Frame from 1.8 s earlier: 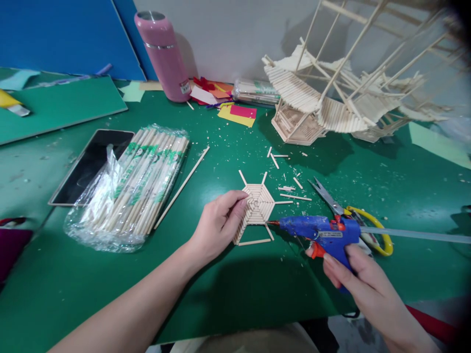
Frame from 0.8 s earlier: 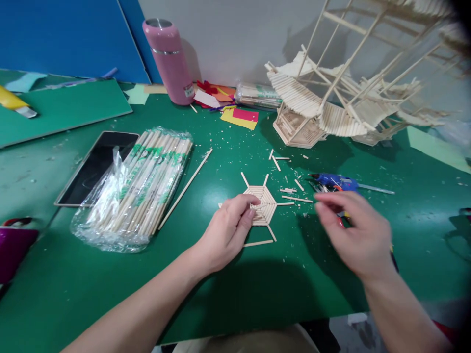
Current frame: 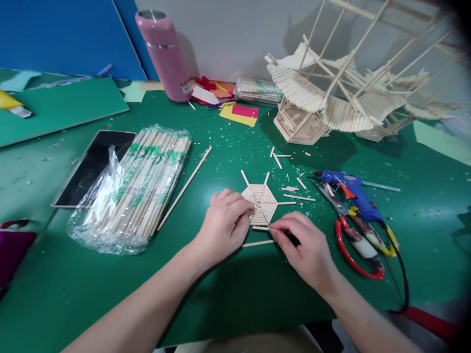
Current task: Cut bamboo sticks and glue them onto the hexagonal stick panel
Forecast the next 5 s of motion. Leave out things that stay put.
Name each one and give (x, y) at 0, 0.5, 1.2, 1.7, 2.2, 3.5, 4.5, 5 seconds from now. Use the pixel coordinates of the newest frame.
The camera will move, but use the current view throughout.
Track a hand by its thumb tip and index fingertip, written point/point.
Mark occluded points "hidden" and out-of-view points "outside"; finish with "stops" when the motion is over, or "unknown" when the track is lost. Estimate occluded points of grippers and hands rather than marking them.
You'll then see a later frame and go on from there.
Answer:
left hand: (245, 210)/(255, 212) (244, 211)/(257, 215) (243, 212)/(257, 215) (254, 226)/(259, 215) stops

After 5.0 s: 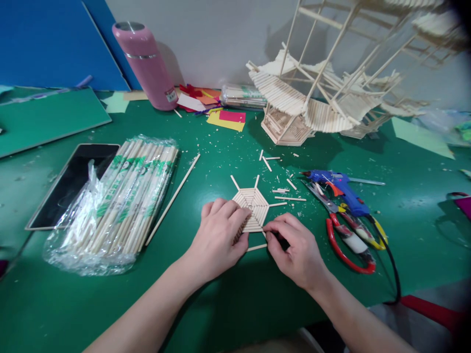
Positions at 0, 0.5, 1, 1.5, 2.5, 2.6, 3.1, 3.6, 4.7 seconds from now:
left hand: (243, 232)/(251, 217) (243, 232)/(251, 218) (245, 230)/(251, 217) (241, 218)/(249, 214) (242, 220)/(247, 217) (245, 225)/(248, 220) (249, 231)/(251, 224) (247, 230)/(251, 224) (230, 206)/(237, 202)
right hand: (271, 235)/(262, 232) (271, 235)/(263, 231) (271, 237)/(261, 232) (287, 225)/(281, 220) (276, 230)/(275, 224) (274, 233)/(272, 228) (270, 235)/(267, 235) (270, 233)/(266, 238) (264, 252)/(259, 255)

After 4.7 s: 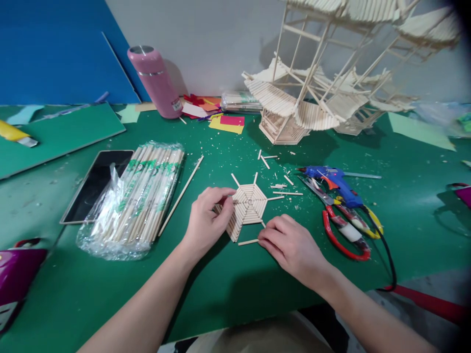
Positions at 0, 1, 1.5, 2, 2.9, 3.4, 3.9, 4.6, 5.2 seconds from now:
short bamboo stick: (251, 241) (254, 252) stops
short bamboo stick: (288, 193) (283, 191) (280, 184) (254, 199) (253, 227) stops
left hand: (231, 199)/(237, 195) (231, 198)/(233, 197) (231, 198)/(234, 199) (246, 212)/(254, 215) (240, 207)/(243, 210) (241, 206)/(244, 210) (241, 207)/(244, 210) (241, 210)/(244, 211) (244, 224)/(246, 203)
right hand: (263, 240)/(259, 244) (290, 193)/(283, 191) (286, 193)/(280, 193) (255, 198)/(251, 199) (268, 229)/(260, 228) (268, 226)/(262, 225) stops

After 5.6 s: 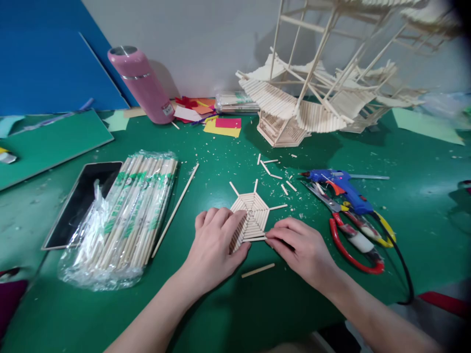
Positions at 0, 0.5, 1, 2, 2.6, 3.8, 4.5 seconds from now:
short bamboo stick: (256, 239) (256, 239) (256, 239) (256, 239) (255, 240) (283, 245) (234, 206)
left hand: (244, 239)/(247, 216) (243, 239)/(246, 216) (244, 238)/(246, 215) (244, 241)/(247, 216) (244, 241)/(246, 216) (274, 251)/(278, 250) (234, 215)/(241, 216)
right hand: (271, 239)/(265, 238) (271, 238)/(265, 240) (272, 239)/(266, 240) (273, 238)/(265, 238) (272, 238)/(265, 239) (292, 251)/(290, 258) (357, 234)/(356, 212)

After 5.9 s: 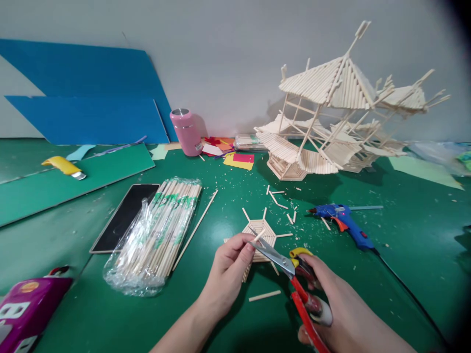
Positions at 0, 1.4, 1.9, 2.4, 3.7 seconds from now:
scissors with red and yellow handles: (288, 267) hidden hidden (291, 273) (297, 279)
short bamboo stick: (257, 238) (267, 259) (270, 261) (269, 257) (275, 260)
left hand: (255, 246)/(260, 247) (257, 260)/(260, 273) (259, 267)/(264, 276) (262, 261)/(263, 270) (270, 265)/(269, 275)

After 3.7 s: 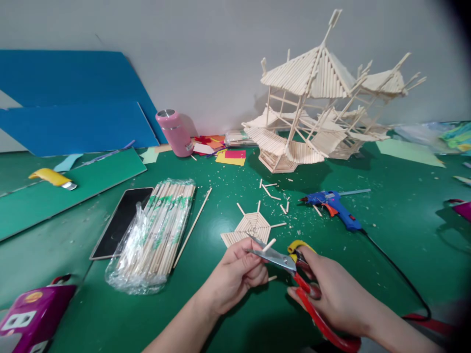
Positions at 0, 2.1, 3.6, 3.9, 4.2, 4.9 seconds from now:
scissors with red and yellow handles: (290, 264) (286, 260) (291, 262) (282, 257) stops
short bamboo stick: (266, 248) (265, 256) (270, 259) (263, 263) stops
left hand: (260, 254)/(261, 263) (259, 264)/(261, 269) (260, 257)/(262, 264) (264, 264)/(264, 266) (263, 264)/(262, 265) (260, 261)/(264, 266)
right hand: (293, 287)/(300, 275) (290, 280)/(283, 256) (293, 268)/(292, 240) (289, 271)/(287, 243) (292, 270)/(288, 246) (292, 269)/(290, 237)

